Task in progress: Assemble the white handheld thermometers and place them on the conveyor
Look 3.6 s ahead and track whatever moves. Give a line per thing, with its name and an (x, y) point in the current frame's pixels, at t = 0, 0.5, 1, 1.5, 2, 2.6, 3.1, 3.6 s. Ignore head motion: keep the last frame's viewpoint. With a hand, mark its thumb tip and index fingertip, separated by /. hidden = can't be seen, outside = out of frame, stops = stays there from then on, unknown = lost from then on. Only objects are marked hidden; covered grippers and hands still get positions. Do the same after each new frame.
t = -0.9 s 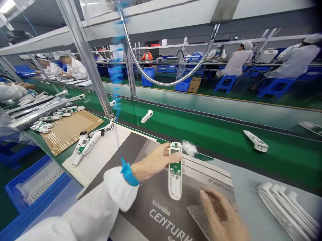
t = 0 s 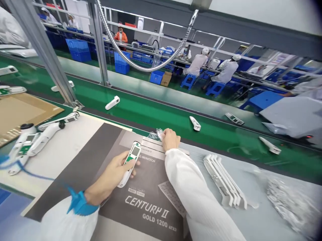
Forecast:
white thermometer body: (130, 163) (139, 165) (149, 177) (184, 188) (182, 195) (163, 179) (134, 100) (115, 98)
white thermometer body: (195, 123) (195, 123) (195, 123) (195, 123) (195, 123) (195, 123) (195, 123) (180, 104)
white thermometer front cover: hidden (214, 173) (183, 181) (180, 193) (178, 198) (164, 181) hidden hidden
left hand: (139, 159)/(139, 158) (145, 161)/(143, 167) (153, 168)/(153, 171) (177, 188)/(183, 178) (174, 207)/(170, 187) (163, 183)/(165, 171) (137, 107)/(135, 104) (167, 111)/(163, 111)
right hand: (163, 133)/(163, 133) (224, 184)/(225, 189) (193, 186)/(188, 178) (182, 190)/(176, 182) (195, 173)/(176, 185) (172, 169)/(160, 165) unknown

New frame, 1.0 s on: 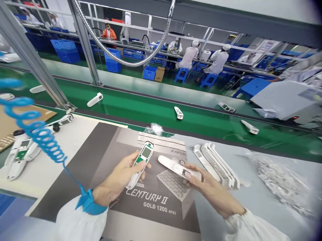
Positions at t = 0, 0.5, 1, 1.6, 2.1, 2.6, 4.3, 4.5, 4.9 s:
white thermometer body: (141, 164) (175, 172) (175, 179) (156, 165) (125, 96) (106, 96) stops
white thermometer body: (179, 112) (179, 112) (179, 112) (179, 112) (179, 112) (167, 94) (137, 148) (143, 150) (167, 152)
white thermometer front cover: (179, 169) (176, 180) (175, 185) (160, 170) hidden hidden hidden hidden hidden
white thermometer front cover: (205, 163) (205, 163) (205, 163) (205, 163) (205, 163) (205, 163) (202, 155) (201, 156) (172, 160)
left hand: (149, 159)/(150, 162) (173, 176)/(178, 166) (172, 193)/(168, 176) (160, 173)/(162, 161) (131, 105)/(129, 102) (160, 106)/(157, 106) (142, 148)/(140, 153) (147, 148)/(146, 153) (164, 158)/(164, 149)
right hand: (188, 172)/(184, 166) (177, 177)/(172, 170) (188, 159)/(172, 173) (167, 158)/(157, 156) unknown

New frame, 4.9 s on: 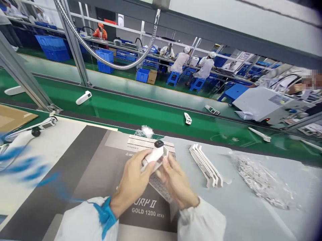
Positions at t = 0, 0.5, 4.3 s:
white thermometer body: (152, 156) (154, 167) (88, 102)
white thermometer body: (188, 118) (188, 118) (144, 172)
white thermometer front cover: (159, 163) (157, 170) hidden
left hand: (152, 161)/(153, 151) (154, 175)/(156, 162) (143, 180)/(148, 171)
right hand: (164, 156)/(161, 147) (163, 161)/(155, 154) (148, 169)/(145, 170)

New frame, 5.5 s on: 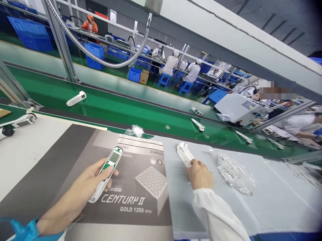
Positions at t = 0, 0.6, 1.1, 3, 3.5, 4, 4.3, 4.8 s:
white thermometer body: (106, 173) (141, 164) (141, 166) (109, 104) (100, 99) stops
white thermometer body: (198, 125) (198, 125) (198, 125) (198, 125) (167, 115) (132, 124) (120, 144) (101, 137)
white thermometer front cover: (185, 157) (136, 177) (134, 177) hidden hidden hidden hidden hidden
left hand: (116, 164)/(116, 173) (130, 162)/(131, 153) (129, 177)/(131, 170) (113, 113)/(110, 110) (117, 143)/(118, 138) (129, 136)/(129, 127) (133, 153)/(132, 157) (115, 146)/(115, 153)
right hand: (190, 166)/(190, 165) (150, 179)/(148, 167) (137, 179)/(136, 163) unknown

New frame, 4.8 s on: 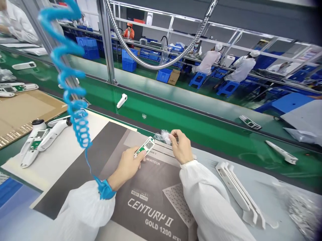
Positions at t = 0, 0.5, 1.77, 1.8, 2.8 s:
white thermometer body: (144, 148) (142, 145) (146, 164) (146, 166) (179, 187)
white thermometer front cover: (231, 189) (231, 189) (221, 178) (220, 177) (183, 190)
left hand: (146, 150)/(145, 157) (141, 149)/(141, 156) (148, 161)/(143, 170) (150, 162)/(145, 170) (172, 191)/(176, 178)
right hand: (171, 136)/(170, 139) (155, 143)/(154, 144) (221, 181)/(219, 182) (221, 181)/(220, 181) (185, 188)/(175, 171)

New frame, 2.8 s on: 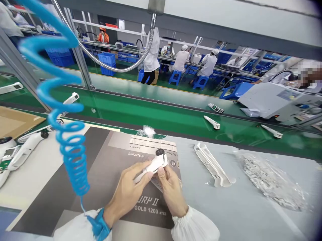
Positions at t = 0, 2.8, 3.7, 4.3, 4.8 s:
white thermometer body: (151, 166) (98, 105) stops
white thermometer body: (212, 123) (184, 117) (125, 144) (121, 151) (138, 163)
white thermometer front cover: hidden hidden (197, 164) (199, 162) (208, 161)
right hand: (159, 167)/(153, 157) (183, 118)/(185, 118) (150, 139)/(150, 143) (199, 167)/(202, 165) (204, 170)/(202, 173)

